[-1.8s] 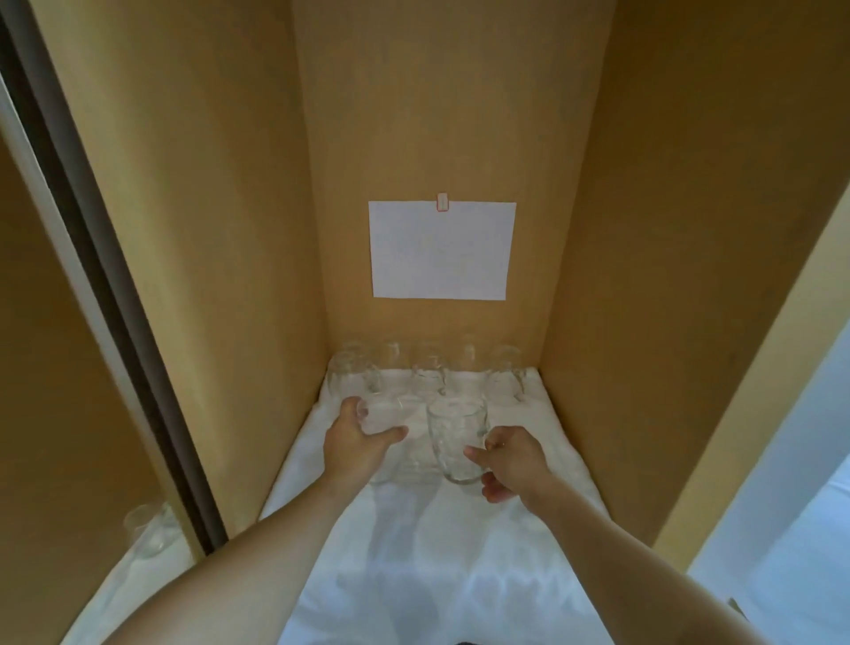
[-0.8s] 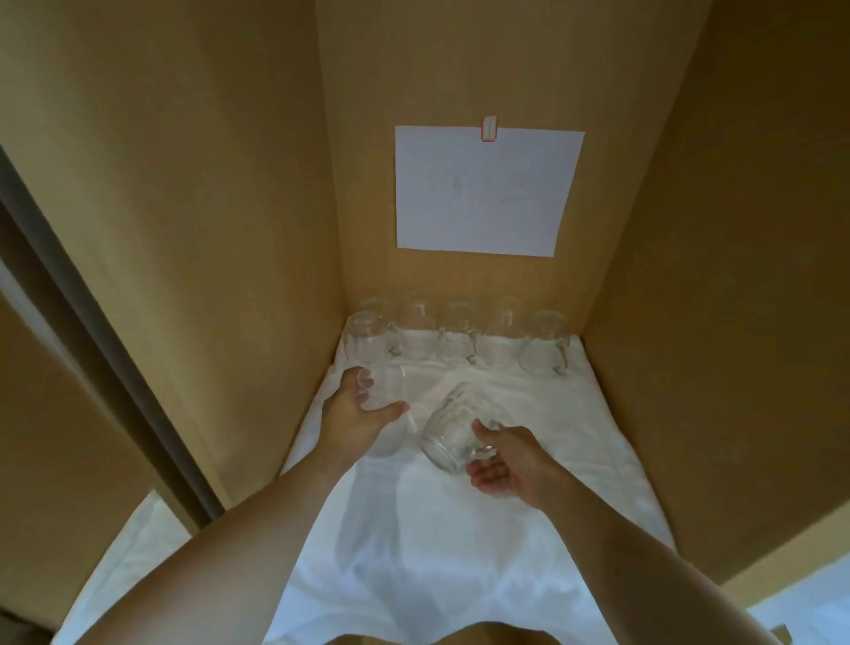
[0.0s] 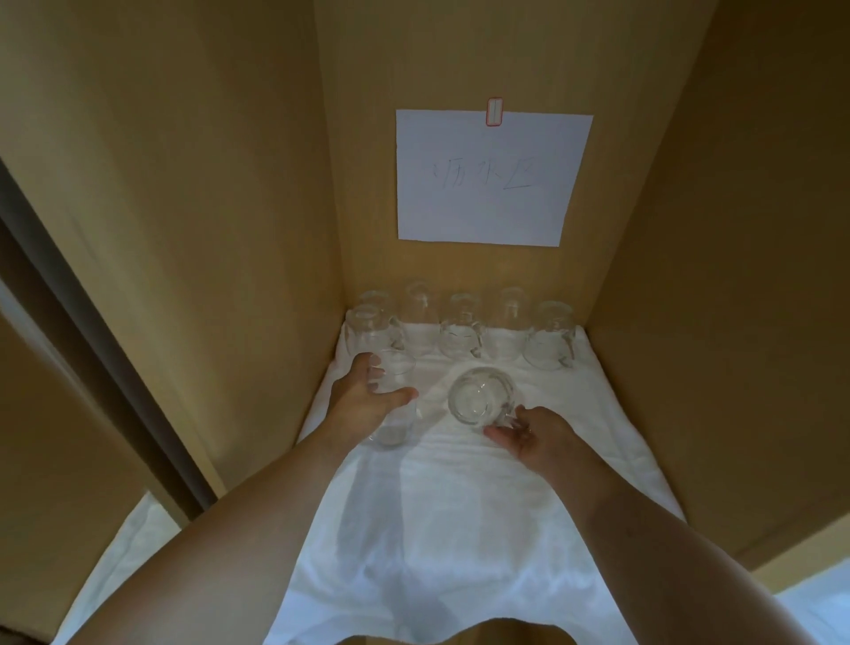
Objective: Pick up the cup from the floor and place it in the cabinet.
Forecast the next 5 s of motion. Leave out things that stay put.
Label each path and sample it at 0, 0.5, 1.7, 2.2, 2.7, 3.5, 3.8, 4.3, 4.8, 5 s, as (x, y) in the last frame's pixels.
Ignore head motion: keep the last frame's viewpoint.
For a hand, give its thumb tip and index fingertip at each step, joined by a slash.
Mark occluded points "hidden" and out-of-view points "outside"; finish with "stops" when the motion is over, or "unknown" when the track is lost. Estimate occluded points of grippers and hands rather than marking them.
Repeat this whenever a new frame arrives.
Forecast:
tall clear glass tumbler: (390, 399) (394, 394) (395, 360) (403, 356) (411, 353) (409, 352) hidden hidden hidden hidden
clear glass mug with handle: (481, 398) (513, 390) (508, 385) (507, 385) (471, 375) (455, 360) (461, 357) stops
left hand: (416, 388)/(383, 360) (418, 383)/(385, 357) (409, 391)/(411, 334) (408, 338)/(427, 327) (406, 338)/(426, 313) (407, 343)/(429, 311) (422, 361)/(438, 305) (442, 368)/(442, 321) (482, 416)/(467, 352) (465, 466)/(442, 394)
right hand: (510, 418)/(505, 414) (522, 420)/(515, 421) (492, 384)/(520, 341) (493, 384)/(520, 340) (460, 379)/(471, 330) (448, 369)/(467, 318) (464, 370)/(483, 319) (478, 393)/(508, 344) (528, 441)/(554, 375) (510, 484)/(533, 404)

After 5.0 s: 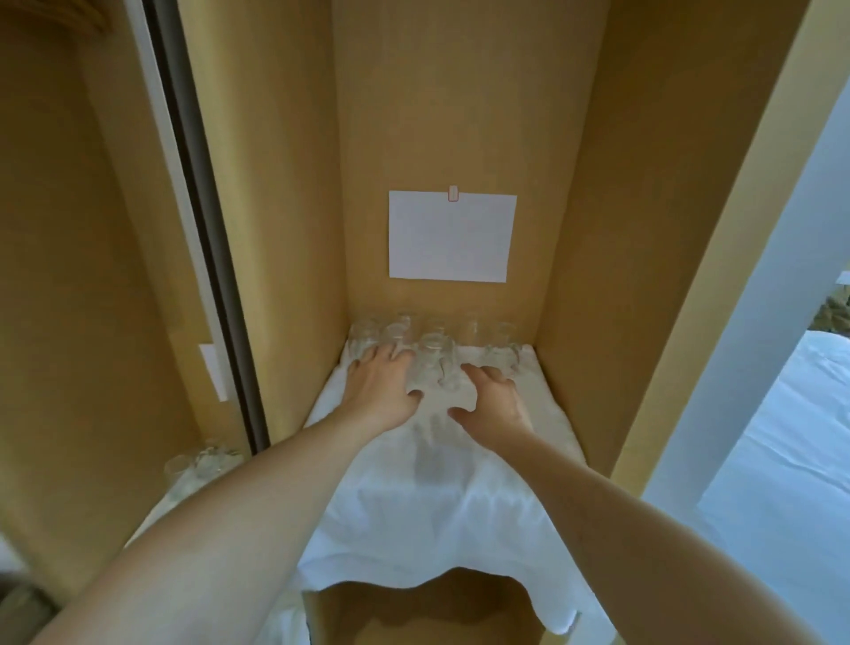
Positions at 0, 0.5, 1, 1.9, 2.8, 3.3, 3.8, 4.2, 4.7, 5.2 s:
clear glass mug with handle: hidden hidden hidden hidden (308, 518) (308, 518) (308, 518) (303, 518) (252, 541) (199, 462)
tall clear glass tumbler: hidden hidden hidden hidden hidden (289, 504) (291, 507) (285, 513) (257, 515) (208, 467)
left hand: (421, 390)/(409, 352) (326, 450)/(315, 406) (97, 512)/(98, 451) (49, 557)/(56, 510) (198, 504)/(200, 485) (240, 515)/(240, 504) (272, 518)/(271, 511) (271, 521)/(270, 520) (230, 518)/(229, 527) (155, 469)/(158, 473)
right hand: (450, 405)/(466, 361) (353, 449)/(370, 393) (170, 522)/(201, 457) (102, 560)/(148, 506) (206, 537)/(247, 517) (251, 527)/(289, 529) (275, 513)/(313, 515) (270, 521)/(306, 519) (239, 522)/(280, 520) (183, 477)/(230, 463)

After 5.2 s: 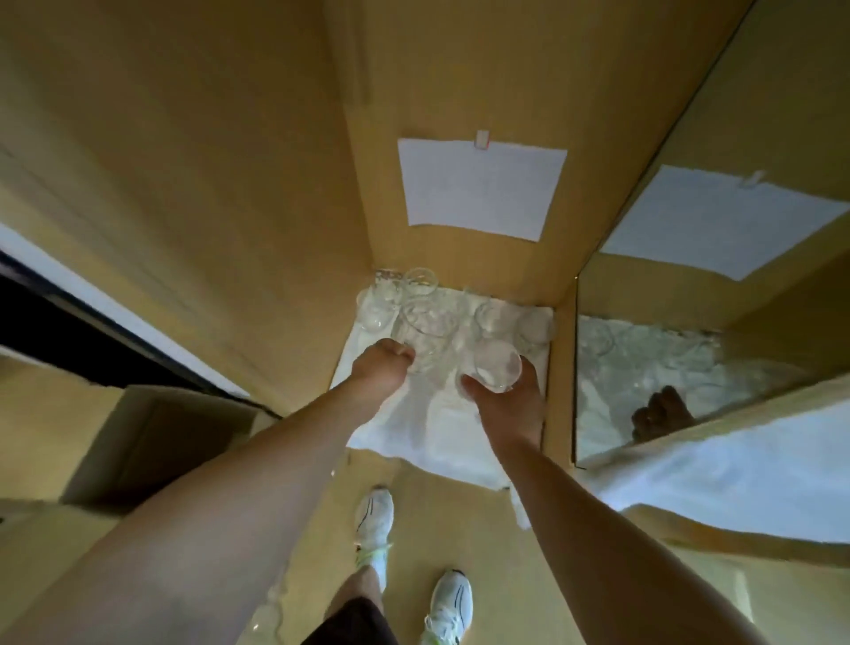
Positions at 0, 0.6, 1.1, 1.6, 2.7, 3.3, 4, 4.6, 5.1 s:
clear glass mug with handle: (430, 326) (362, 256) (347, 359) outside outside outside outside outside outside
tall clear glass tumbler: (495, 368) (502, 367) outside hidden hidden outside outside outside outside
left hand: (410, 351)/(410, 354) (311, 301)/(317, 289) (79, 609)/(134, 608) unknown
right hand: (461, 375)/(507, 354) (453, 368)/(520, 323) unknown

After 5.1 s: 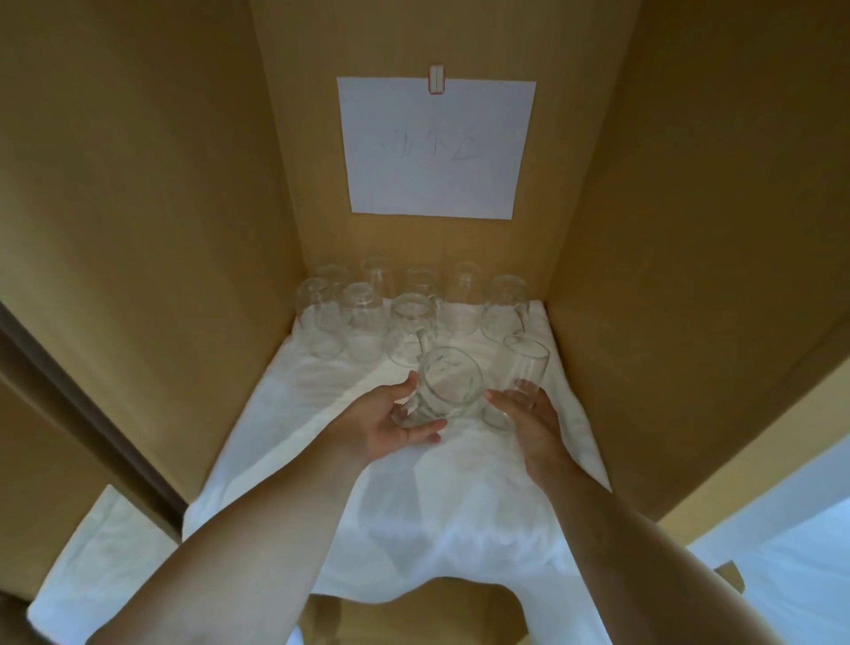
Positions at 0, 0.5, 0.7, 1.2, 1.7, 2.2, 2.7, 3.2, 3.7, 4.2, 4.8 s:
clear glass mug with handle: (442, 387) (448, 390) (449, 389) (428, 384) (438, 403) (443, 391) (461, 365) (458, 364) (460, 346) (464, 335) (462, 329)
tall clear glass tumbler: (514, 380) (518, 381) (519, 380) (518, 381) (520, 381) (532, 377) (538, 347) (525, 350) (518, 342) (514, 332) (509, 334)
left hand: (425, 378)/(433, 396) (430, 358)/(426, 397) (441, 365)/(434, 387) (440, 370)/(387, 351) (457, 424)/(437, 370) (450, 406)/(453, 351) (490, 368)/(459, 337) (458, 382)/(480, 327) (470, 348)/(471, 312) (477, 332)/(473, 300) (473, 323)/(463, 284)
right hand: (482, 394)/(508, 382) (491, 390)/(511, 380) (492, 389)/(510, 379) (494, 390)/(510, 379) (497, 382)/(515, 378) (508, 359)/(522, 376) (511, 366)/(561, 350) (522, 364)/(534, 312) (518, 352)/(521, 306) (509, 338)/(502, 298) (496, 346)/(508, 285)

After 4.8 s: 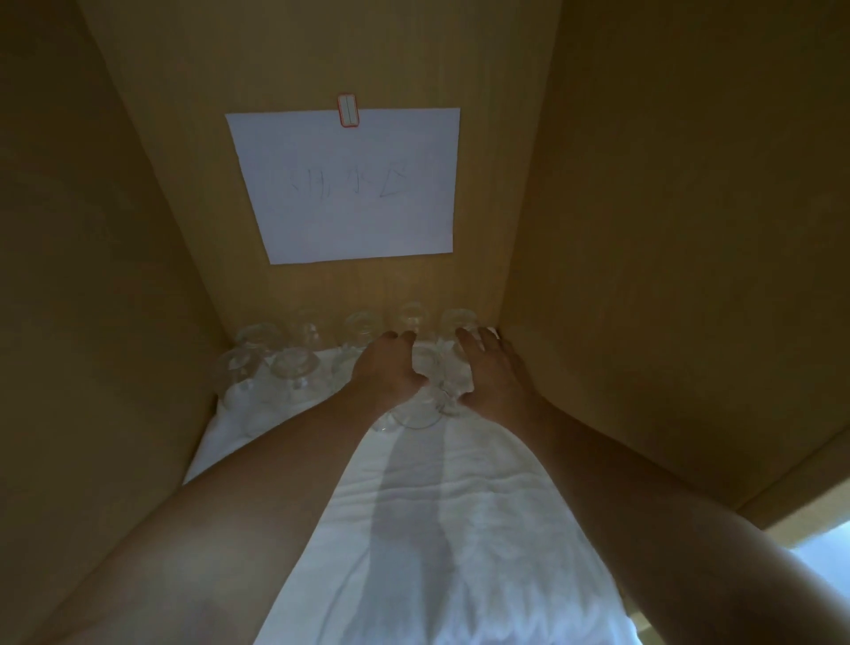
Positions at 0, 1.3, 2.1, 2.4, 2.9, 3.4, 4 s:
clear glass mug with handle: (418, 391) (402, 412) stops
left hand: (428, 377)/(411, 331) (433, 370)/(398, 291) outside/(289, 566) outside unknown
right hand: (457, 397)/(460, 328) (461, 416)/(491, 326) outside/(424, 504) outside unknown

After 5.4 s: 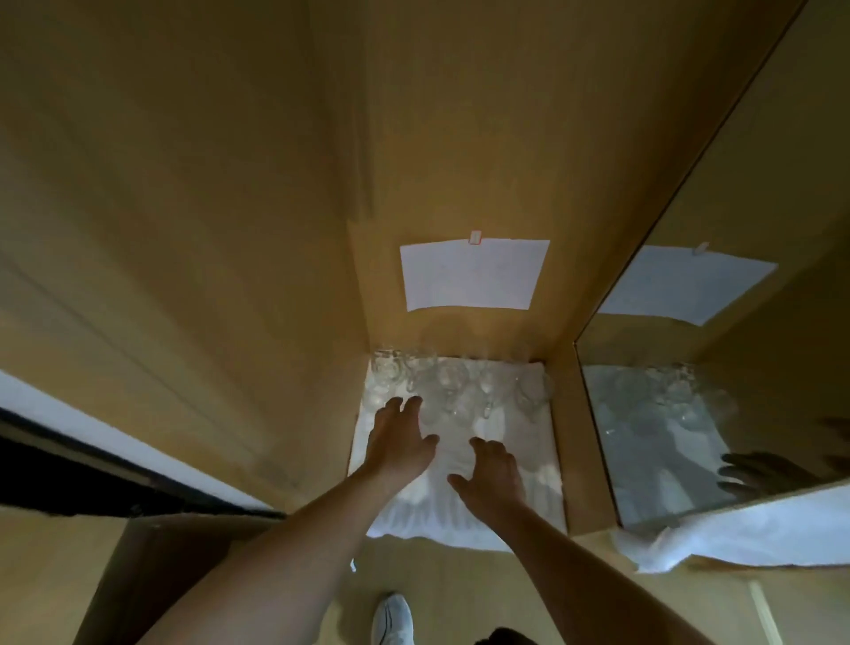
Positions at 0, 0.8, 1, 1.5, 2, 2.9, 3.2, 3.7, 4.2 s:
tall clear glass tumbler: hidden (431, 386) (431, 386) (431, 386) (433, 389) (429, 360) (429, 315) (426, 176) (455, 22)
tall clear glass tumbler: hidden (469, 395) (469, 395) (469, 395) (469, 395) (482, 374) (486, 331) (533, 211) (790, 88)
left hand: (435, 432)/(417, 393) (429, 409)/(406, 389) (426, 411)/(403, 393) (439, 411)/(409, 386) (443, 411)/(424, 387) (442, 382)/(423, 352) (450, 335)/(426, 305) (466, 161)/(418, 126) outside
right hand: (448, 471)/(473, 436) (453, 428)/(475, 412) (459, 422)/(484, 404) (455, 412)/(484, 388) (455, 411)/(481, 390) (461, 392)/(489, 370) (462, 346)/(497, 322) (498, 186)/(569, 153) outside

